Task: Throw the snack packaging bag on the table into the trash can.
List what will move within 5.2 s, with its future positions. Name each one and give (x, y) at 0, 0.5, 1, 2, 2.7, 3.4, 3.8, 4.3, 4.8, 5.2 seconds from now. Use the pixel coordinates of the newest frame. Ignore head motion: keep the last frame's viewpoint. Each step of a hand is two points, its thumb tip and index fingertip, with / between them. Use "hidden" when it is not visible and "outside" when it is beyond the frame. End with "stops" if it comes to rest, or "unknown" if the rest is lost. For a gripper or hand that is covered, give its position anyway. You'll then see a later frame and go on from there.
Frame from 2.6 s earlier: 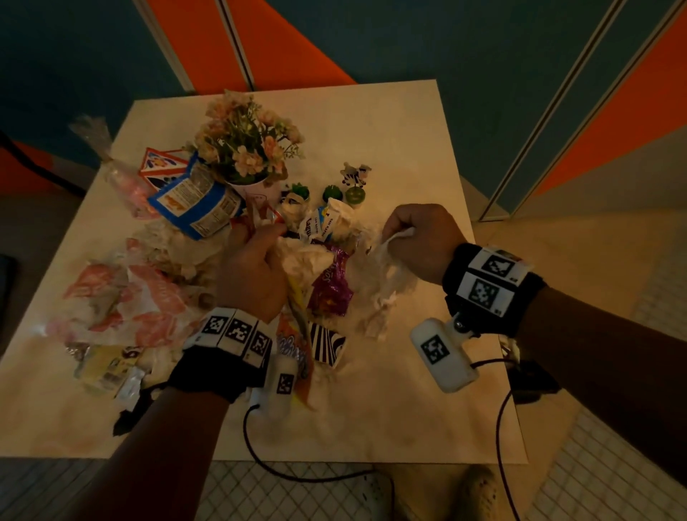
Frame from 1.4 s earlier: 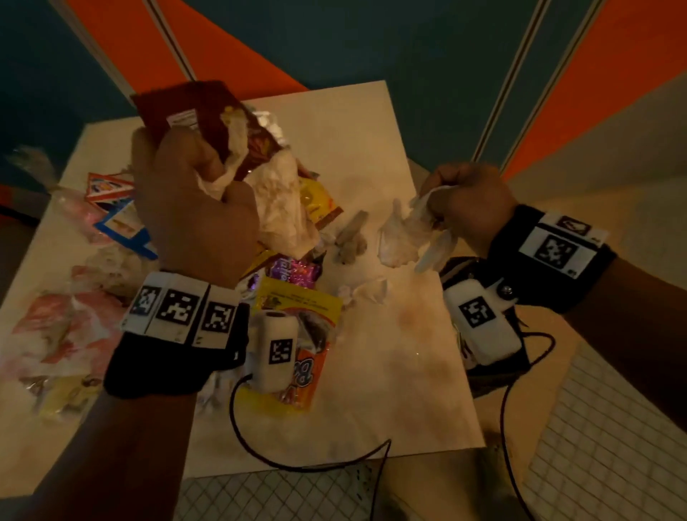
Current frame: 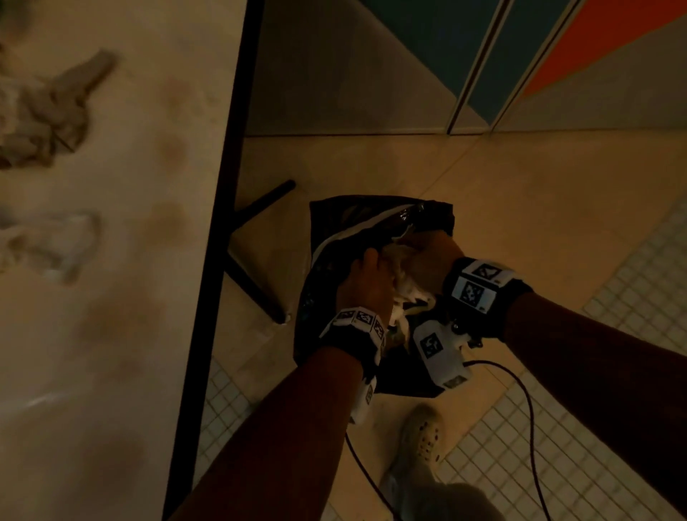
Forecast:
crumpled white tissue: (403, 263) (390, 272) hidden hidden hidden hidden hidden hidden hidden hidden
white tissue wad: (52, 245) (52, 245) (52, 245) (52, 245) (28, 254) (7, 262) outside outside outside outside
left hand: (386, 293)/(382, 273) (390, 296)/(374, 274) (422, 292)/(394, 254) outside outside outside outside outside outside unknown
right hand: (397, 247)/(393, 250) (393, 281)/(395, 265) (417, 253)/(415, 218) outside outside outside outside outside outside outside

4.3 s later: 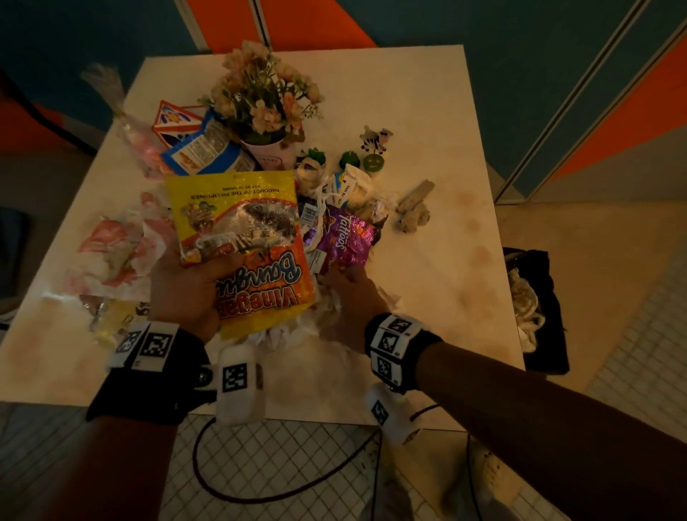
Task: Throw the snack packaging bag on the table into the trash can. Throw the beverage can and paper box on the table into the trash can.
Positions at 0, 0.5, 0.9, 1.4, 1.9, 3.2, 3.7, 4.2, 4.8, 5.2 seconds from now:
yellow and orange snack bag: (245, 251) (239, 246) (264, 227) (300, 224) (529, 186) (506, 304) hidden hidden (611, 310) hidden
white tissue wad: (331, 299) (341, 294) (376, 250) (418, 231) (619, 246) (510, 280) (495, 295) hidden hidden hidden
left hand: (242, 260)/(225, 227) (243, 254)/(226, 222) (271, 225)/(254, 200) (303, 232)/(297, 196) (542, 192)/(520, 161) (538, 334)/(504, 297) unknown
right hand: (315, 327)/(322, 281) (353, 291)/(352, 282) (401, 233)/(395, 230) (475, 222)/(460, 216) (684, 250)/(684, 241) (525, 276)/(520, 279) (513, 292)/(514, 283) (588, 245)/(580, 241) (543, 209)/(529, 198) (425, 220)/(422, 193)

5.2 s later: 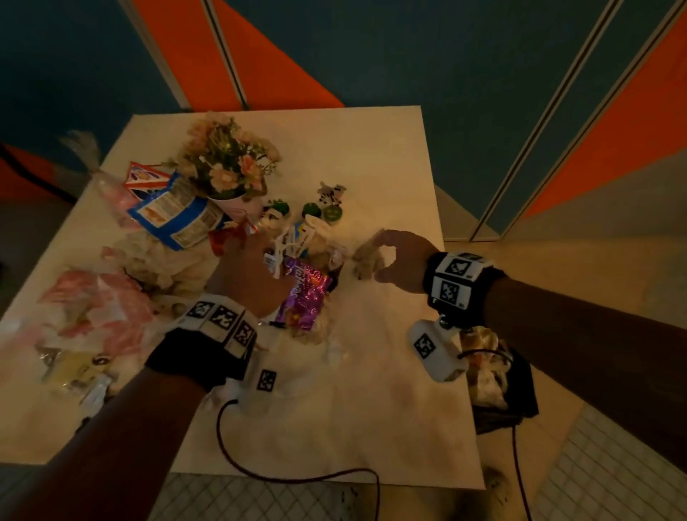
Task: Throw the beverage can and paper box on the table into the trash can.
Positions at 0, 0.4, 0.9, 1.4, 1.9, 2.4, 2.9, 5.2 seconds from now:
purple and dark snack wrappers: (303, 295) (309, 282) (265, 288) (237, 275) (201, 249) (270, 209) (520, 249) (522, 341)
crumpled brown paper with dark wrapper: (326, 258) (326, 258) (299, 273) (310, 271) (322, 255) (434, 247) (584, 291) (510, 316)
left hand: (299, 278)/(269, 244) (327, 307)/(294, 250) (273, 292)/(263, 277) (238, 271)/(236, 263) (181, 255)/(176, 252) (248, 216)/(231, 219) (487, 251)/(484, 254) (513, 334)/(493, 325)
right hand: (374, 271)/(373, 243) (343, 278)/(338, 239) (303, 292)/(311, 268) (325, 275)/(333, 259) (338, 257)/(352, 230) (459, 238)/(463, 219) (595, 305)/(616, 287) (527, 303)/(521, 293)

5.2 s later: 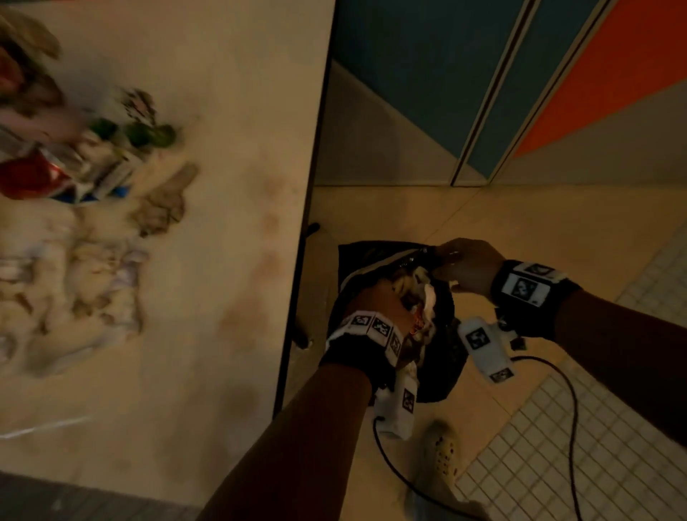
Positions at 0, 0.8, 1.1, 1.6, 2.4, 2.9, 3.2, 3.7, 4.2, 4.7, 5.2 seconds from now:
twisted brownish napkin: (163, 202) (163, 202) (166, 190) (175, 223) (170, 247) (203, 243) (349, 290) (460, 352) (422, 313) hidden hidden
white tissue strips: (56, 285) (56, 285) (58, 286) (86, 307) (23, 295) outside (53, 222) (419, 298) (379, 325) hidden hidden
left hand: (406, 308)/(390, 294) (31, 311)/(28, 249) (34, 340)/(59, 228) (55, 378)/(82, 280) (7, 287)/outside outside (17, 178)/outside (401, 284)/(401, 291) (393, 342)/(375, 323) (378, 234)/(378, 231) (123, 278)/(122, 280)
right hand: (431, 269)/(432, 255) (121, 280)/(143, 219) (101, 315)/(110, 219) (118, 334)/(112, 268) (113, 250)/(80, 243) (131, 247)/(101, 235) (291, 289)/(274, 280) (457, 351)/(458, 345) (414, 315)/(414, 312) (423, 255)/(419, 256) (221, 268)/(209, 245)

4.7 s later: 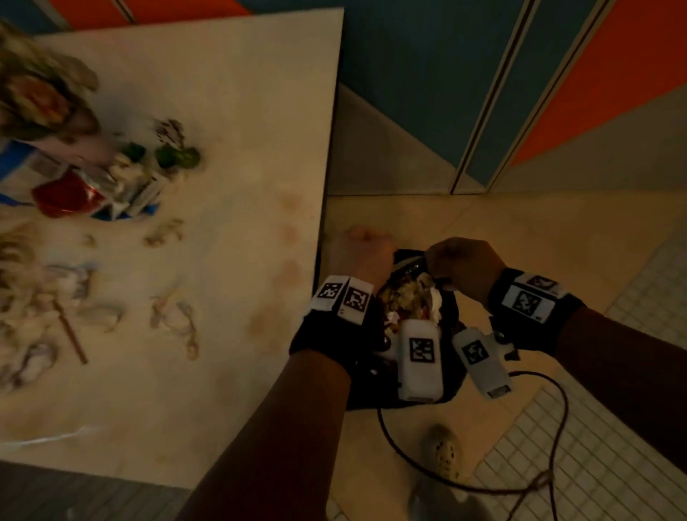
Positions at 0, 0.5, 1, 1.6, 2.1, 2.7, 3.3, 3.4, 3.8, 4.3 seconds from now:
blue and white paper carton: (131, 198) (131, 198) (131, 198) (141, 215) (92, 227) outside outside outside outside (370, 278)
thin tissue scraps: (175, 319) (175, 319) (175, 319) (163, 278) (152, 264) (138, 219) (129, 241) (116, 243) (205, 264) (449, 327)
left hand: (390, 245)/(391, 242) (187, 289)/(186, 290) (77, 218)/(80, 190) (133, 235)/(152, 202) (98, 245)/(97, 222) outside outside outside outside (386, 310)/(371, 272)
right hand: (431, 262)/(427, 264) (256, 278)/(247, 258) (161, 346)/(165, 269) (155, 286)/(164, 273) (147, 267)/(157, 252) (142, 217)/(136, 186) (146, 239)/(141, 234) (144, 241)/(132, 236) (225, 284)/(198, 277) (466, 343)/(470, 341)

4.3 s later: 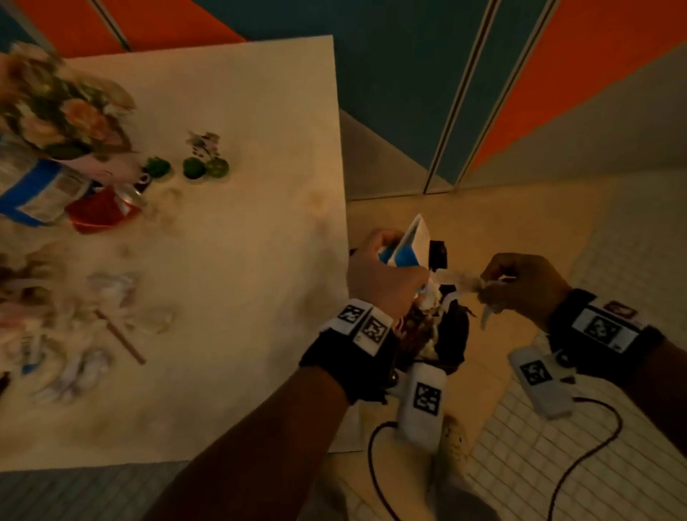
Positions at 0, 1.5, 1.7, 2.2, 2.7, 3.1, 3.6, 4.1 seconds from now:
crushed red soda can: (105, 208) (105, 208) (105, 208) (105, 208) (117, 203) (121, 201) (28, 223) outside
small crumpled white paper: (114, 288) (114, 288) (114, 288) (114, 288) (114, 288) (114, 288) (114, 288) (128, 291)
left hand: (424, 271)/(409, 240) (451, 300)/(423, 278) (479, 283)/(458, 277) (156, 247)/(156, 235) (110, 226)/(106, 181) (117, 223)/(102, 189) (22, 221)/(4, 200) outside
right hand: (483, 296)/(488, 292) (468, 279)/(455, 273) (459, 251)/(450, 246) (262, 265)/(257, 257) (171, 242)/(176, 220) (151, 240)/(146, 202) (119, 331)/(133, 261) (144, 305)/(141, 308)

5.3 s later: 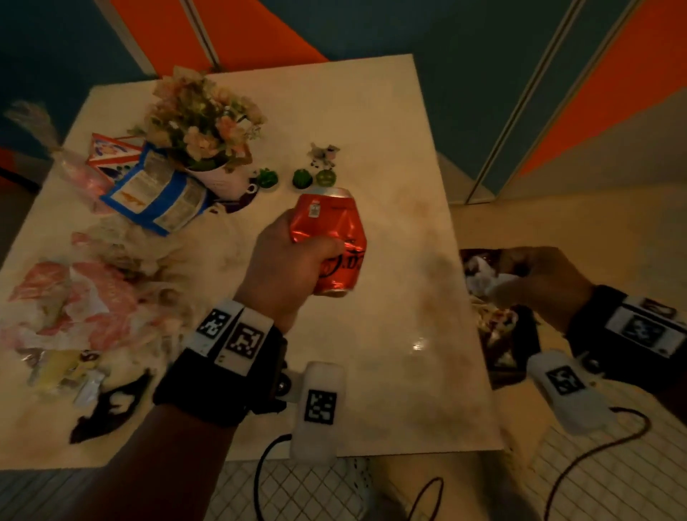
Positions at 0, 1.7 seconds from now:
small crumpled white paper: (485, 277) (523, 281)
right hand: (489, 300)/(507, 293) (536, 284)/(528, 279)

